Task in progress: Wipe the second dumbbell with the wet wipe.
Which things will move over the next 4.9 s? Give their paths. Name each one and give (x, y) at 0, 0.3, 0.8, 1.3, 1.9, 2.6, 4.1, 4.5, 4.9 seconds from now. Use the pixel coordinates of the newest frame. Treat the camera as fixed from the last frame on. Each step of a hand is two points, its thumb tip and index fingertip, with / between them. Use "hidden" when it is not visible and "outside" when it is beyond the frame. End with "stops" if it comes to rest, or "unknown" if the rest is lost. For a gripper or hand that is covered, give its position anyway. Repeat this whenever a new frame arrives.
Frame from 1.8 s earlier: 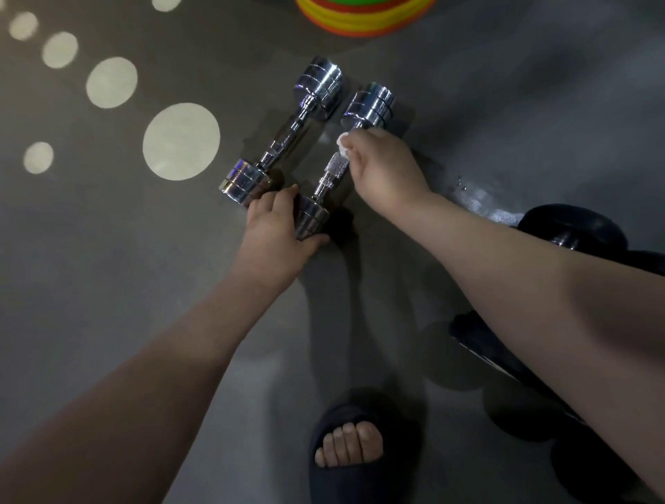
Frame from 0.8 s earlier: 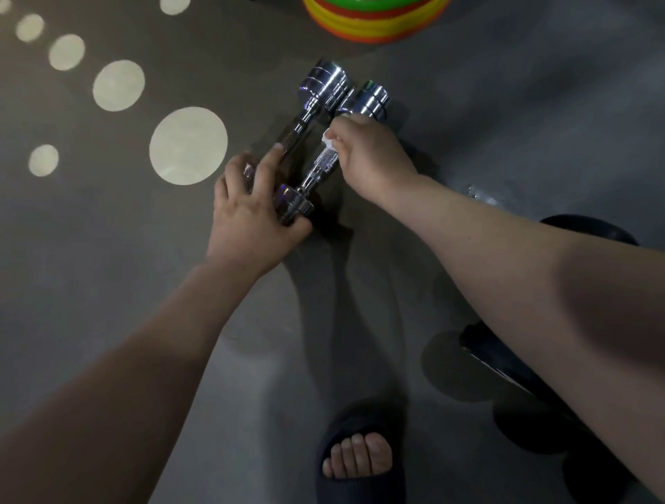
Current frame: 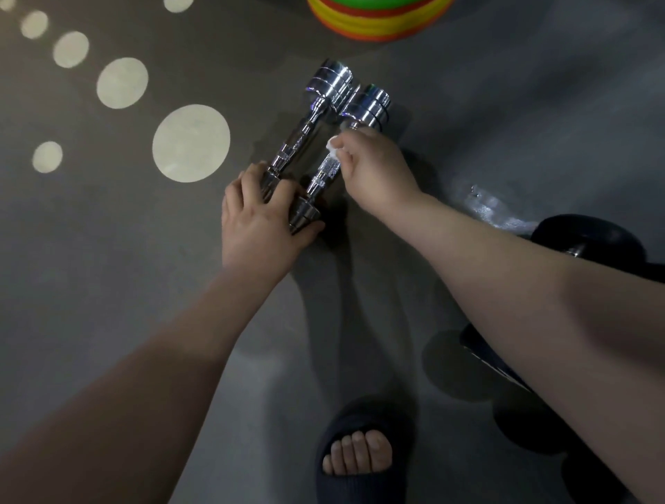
white wet wipe: (334, 144) (334, 145) (304, 186) (345, 162) (346, 150) (315, 185) (311, 189) (333, 151) (328, 150)
left hand: (318, 225)/(292, 191) (318, 226)/(288, 185) (301, 224)/(273, 192) (303, 226)/(273, 196) (302, 224)/(274, 198) (303, 227)/(275, 200) (308, 233)/(278, 202) stops
right hand: (344, 152)/(338, 151) (345, 153)/(338, 151) (322, 198)/(309, 196) (343, 155)/(343, 163) (349, 161)/(350, 149) (319, 179)/(322, 188) (320, 184)/(309, 190) (339, 149)/(329, 146) (345, 155)/(323, 142)

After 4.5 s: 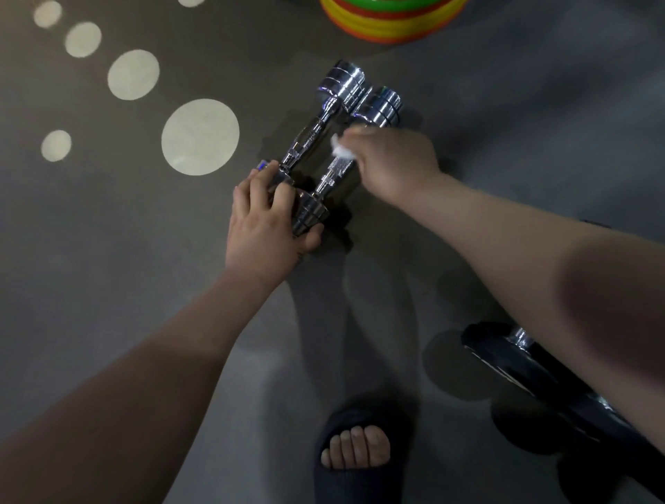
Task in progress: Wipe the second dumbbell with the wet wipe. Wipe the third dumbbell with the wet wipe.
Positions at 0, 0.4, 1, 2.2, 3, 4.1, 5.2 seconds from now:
white wet wipe: (342, 149) (337, 148) (356, 145) (394, 216) hidden hidden (586, 285)
small black dumbbell with chrome handle: (535, 317) (535, 317) (535, 317) (535, 317) (535, 317) (535, 317) (555, 308)
right hand: (348, 147)/(338, 144) (354, 153)/(333, 140) (363, 142)/(358, 146) (397, 210)/(407, 208) unknown

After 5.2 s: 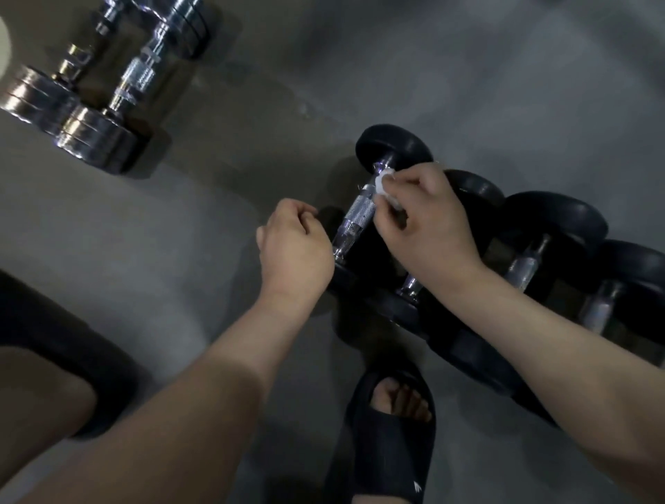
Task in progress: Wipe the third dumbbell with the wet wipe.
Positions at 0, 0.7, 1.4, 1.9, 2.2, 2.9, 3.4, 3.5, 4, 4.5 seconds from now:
white wet wipe: (386, 187) (371, 196) (379, 204) (374, 191) (382, 197) (375, 194) (362, 203) (366, 197) (347, 230) (369, 201)
left hand: (298, 216)/(314, 212) (296, 226)/(316, 216) (301, 233)/(323, 227) (303, 234)/(325, 228) (303, 233)/(325, 229) (305, 234)/(327, 231) (301, 234)/(323, 226) stops
right hand: (385, 197)/(385, 184) (372, 201)/(373, 208) (381, 206)/(381, 175) (387, 198)/(380, 183) (392, 196)/(386, 192) (379, 201)/(382, 178) (374, 210)/(361, 197) (376, 207)/(364, 197) (364, 238)/(352, 237) (376, 213)/(369, 203)

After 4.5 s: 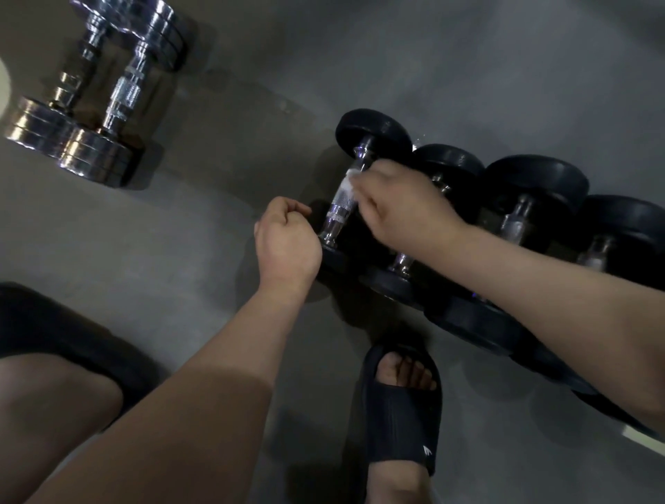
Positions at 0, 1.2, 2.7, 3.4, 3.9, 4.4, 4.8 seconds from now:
white wet wipe: (351, 183) (340, 166) (322, 203) (339, 181) (335, 178) (330, 178) (335, 180)
small black dumbbell with chrome handle: (345, 197) (332, 192) (329, 186) stops
left hand: (291, 221)/(309, 214) (281, 210)/(294, 211) (271, 211)/(289, 210) stops
right hand: (358, 194)/(351, 185) (348, 165)/(343, 154) (331, 215)/(318, 205) (342, 172)/(345, 171) (345, 180)/(339, 168) (338, 182)/(344, 179) (340, 188)/(339, 177)

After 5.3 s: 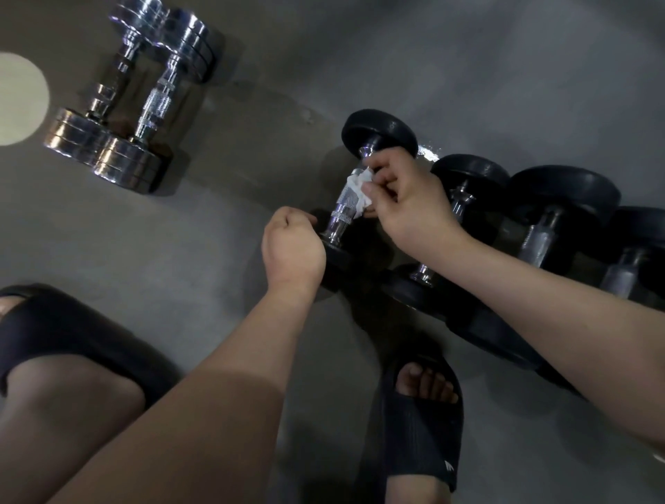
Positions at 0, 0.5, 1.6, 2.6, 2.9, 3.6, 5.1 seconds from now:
white wet wipe: (359, 190) (357, 196) (356, 185) (357, 189) (349, 183) (347, 185) (333, 189)
small black dumbbell with chrome handle: (350, 196) (348, 197) (349, 199) (347, 195) (347, 196) (347, 192) (337, 188)
left hand: (293, 217)/(312, 219) (293, 217)/(312, 218) (292, 213)/(307, 218) (358, 257)/(292, 208) (359, 258)/(293, 208) (357, 258)/(292, 204) (340, 249)/(284, 200)
right hand: (366, 182)/(363, 167) (360, 206)/(353, 182) (363, 177)/(355, 169) (373, 186)/(363, 181) (357, 189)/(348, 175) (362, 197)/(346, 188) (342, 205)/(326, 200)

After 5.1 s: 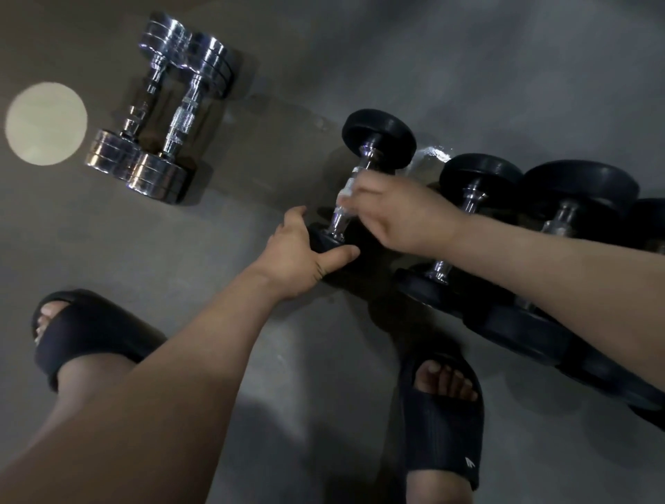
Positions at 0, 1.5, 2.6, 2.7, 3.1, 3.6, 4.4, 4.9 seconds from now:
white wet wipe: (347, 193) (358, 173) (339, 204) (347, 182) (359, 166) (345, 186) (349, 165) (324, 189)
small black dumbbell with chrome handle: (351, 192) (350, 193) (351, 190) (348, 190) (349, 190) (347, 189) (341, 189) (333, 182)
left hand: (355, 250)/(301, 205) (354, 249)/(301, 201) (350, 247)/(302, 201) (349, 246)/(302, 200) (345, 244)/(301, 200) (343, 242)/(301, 200) (334, 239)/(299, 238) (341, 252)/(282, 226)
right hand: (356, 208)/(341, 204) (371, 181)/(360, 164) (351, 225)/(337, 213) (359, 190)/(347, 177) (370, 172)/(361, 160) (361, 205)/(346, 188) (357, 170)/(348, 160) (335, 198)/(323, 191)

